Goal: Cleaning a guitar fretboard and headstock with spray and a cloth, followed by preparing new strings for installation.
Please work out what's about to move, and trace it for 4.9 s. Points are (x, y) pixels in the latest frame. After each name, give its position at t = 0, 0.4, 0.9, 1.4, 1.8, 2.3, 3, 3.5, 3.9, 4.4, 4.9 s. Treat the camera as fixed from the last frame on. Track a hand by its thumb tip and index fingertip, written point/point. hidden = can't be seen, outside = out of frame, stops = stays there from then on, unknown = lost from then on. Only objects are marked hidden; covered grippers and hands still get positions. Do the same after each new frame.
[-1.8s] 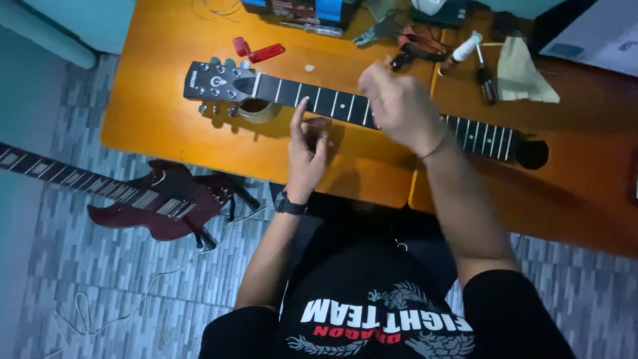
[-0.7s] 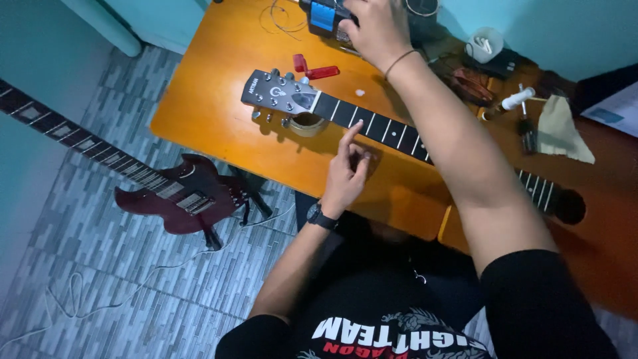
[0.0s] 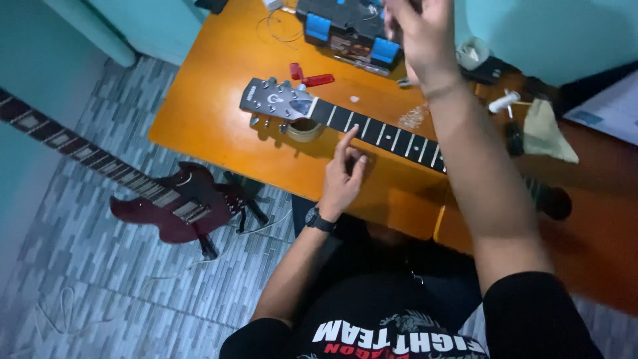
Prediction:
bronze guitar string: (391, 22) (451, 177) (472, 213) (502, 228) (494, 171) (495, 192) (502, 217) (507, 230) (502, 236) (492, 231) (471, 214)
left hand: (362, 158)/(355, 129) (430, 189)/(434, 173) (456, 225)/(464, 217) (485, 229)/(488, 227) (477, 170)/(485, 169) (478, 196)/(490, 198) (486, 216)/(497, 211) (487, 230)/(495, 226) (500, 241)/(506, 236) (478, 231)/(485, 226) (460, 213)/(466, 213)
right hand: outside/(392, 3) (474, 184)/(473, 182) (490, 218)/(489, 215) (517, 246)/(521, 244) (520, 170)/(528, 162) (522, 196)/(533, 180) (517, 223)/(530, 221) (524, 233)/(542, 220) (505, 236)/(506, 229) (529, 227)/(518, 223) (512, 225)/(505, 221)

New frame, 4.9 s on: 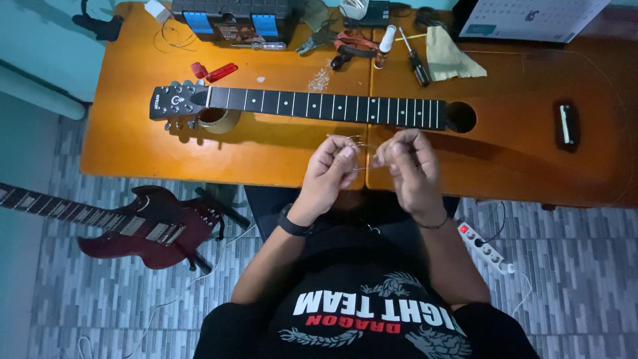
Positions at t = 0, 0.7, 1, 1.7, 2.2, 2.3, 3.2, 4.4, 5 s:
bronze guitar string: (359, 148) (358, 162) (362, 162) (358, 167) (359, 173) (358, 173) (362, 158) (365, 168) (343, 156)
left hand: (348, 149)/(354, 148) (351, 140)/(352, 140) (347, 134)/(352, 135) (341, 141)/(347, 143) (366, 145)/(366, 139) (362, 143)/(363, 138) (360, 145)/(364, 148) (364, 148)/(367, 146) (339, 129)/(341, 130)
right hand: (395, 146)/(391, 145) (358, 170)/(363, 172) (372, 164)/(371, 164) (374, 160)/(372, 165) (378, 159)/(379, 164) (376, 161)/(376, 166) (369, 159)/(372, 161) (375, 158)/(374, 152) (365, 177)/(357, 167)

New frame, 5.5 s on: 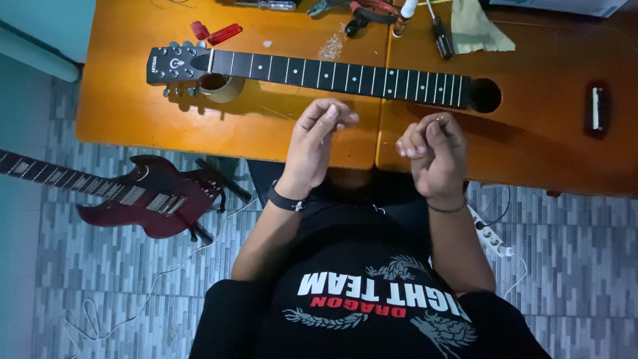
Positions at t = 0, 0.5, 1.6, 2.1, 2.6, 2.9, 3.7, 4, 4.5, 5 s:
bronze guitar string: (384, 118) (411, 113) (409, 116) (377, 139) (362, 95) (348, 71) outside outside outside outside
left hand: (333, 109)/(343, 104) (373, 140)/(368, 108) (287, 110)/(300, 115) (381, 146)/(381, 146) (258, 88)/(264, 101) (215, 75)/(230, 89) (300, 3)/outside outside outside outside
right hand: (432, 125)/(420, 129) (436, 124)/(420, 119) (597, 132)/(576, 128) (372, 156)/(385, 114) (476, 102)/(455, 112) (496, 75)/(473, 75) outside outside outside outside

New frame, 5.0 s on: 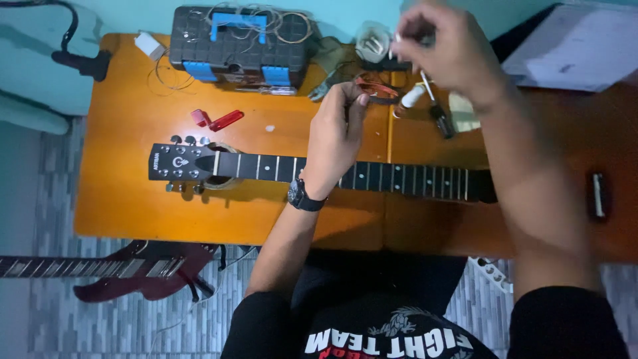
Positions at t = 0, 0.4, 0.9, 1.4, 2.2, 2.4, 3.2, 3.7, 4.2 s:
bronze guitar string: (367, 98) (545, 152) outside outside outside outside outside stops
white bridge pin: (397, 39) (554, 159) (611, 175) (616, 174) (637, 178) (637, 178) (632, 180) (629, 178) (627, 176)
left hand: (361, 99)/(357, 106) (534, 153)/(529, 154) (592, 168)/(594, 167) (612, 173)/(604, 168) (594, 170)/(610, 167) (600, 175)/(609, 172) (608, 175)/(609, 172) (599, 173)/(609, 171) (602, 171)/(608, 172)
right hand: (394, 46)/(398, 39) (552, 159)/(561, 154) (617, 188)/(627, 170) (608, 174)/(624, 182) (628, 181)/outside (629, 181)/outside (634, 187)/(632, 180) (627, 182)/outside (627, 185)/(636, 174)

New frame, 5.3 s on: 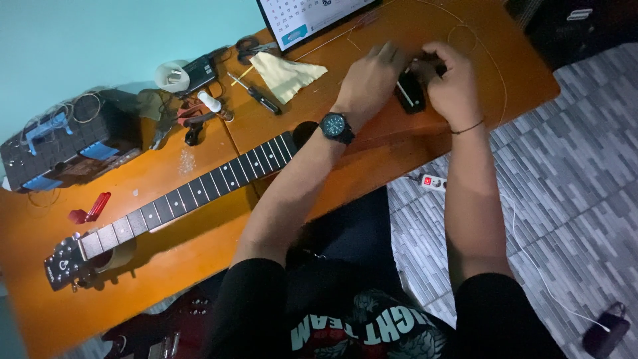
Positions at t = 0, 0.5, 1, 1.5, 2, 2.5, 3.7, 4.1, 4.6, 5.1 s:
left hand: (396, 68)/(402, 61) (381, 73)/(393, 64) (382, 72)/(393, 65) (386, 73)/(393, 67) (390, 68)/(395, 61) (384, 73)/(395, 60) (386, 68)/(393, 58) (383, 72)/(394, 69) (385, 69)/(393, 61) (380, 71)/(389, 53)
right hand: (417, 65)/(417, 55) (413, 70)/(411, 60) (413, 67)/(410, 62) (417, 70)/(406, 70) (417, 72)/(414, 70) (415, 71)/(401, 65) (408, 71)/(404, 67) (409, 71)/(402, 67) (406, 70)/(402, 68) (417, 80)/(401, 76)

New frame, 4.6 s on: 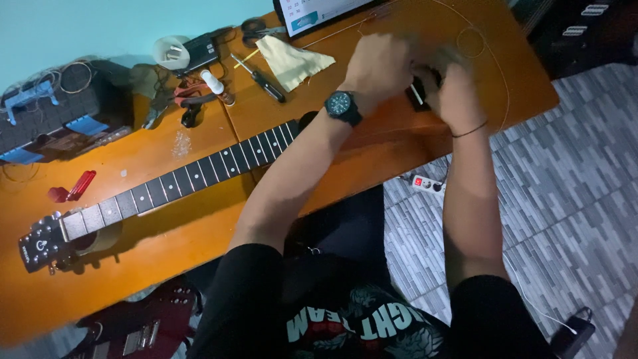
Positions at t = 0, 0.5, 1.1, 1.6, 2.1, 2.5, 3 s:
bronze guitar string: (471, 41) (469, 41) (347, 77) (219, 141) (96, 204) (35, 242) (30, 252)
left hand: (398, 63)/(406, 57) (394, 65)/(405, 47) (286, 96)/(283, 100) (161, 154)/(156, 157) (51, 227)/(56, 232) (24, 251)/(13, 246) (25, 271)/(5, 266)
right hand: (421, 65)/(417, 64) (431, 77)/(415, 71) (419, 82)/(423, 82) (285, 129)/(282, 131) (140, 177)/(133, 180) (54, 238)/(57, 238) (47, 248)/(57, 252)

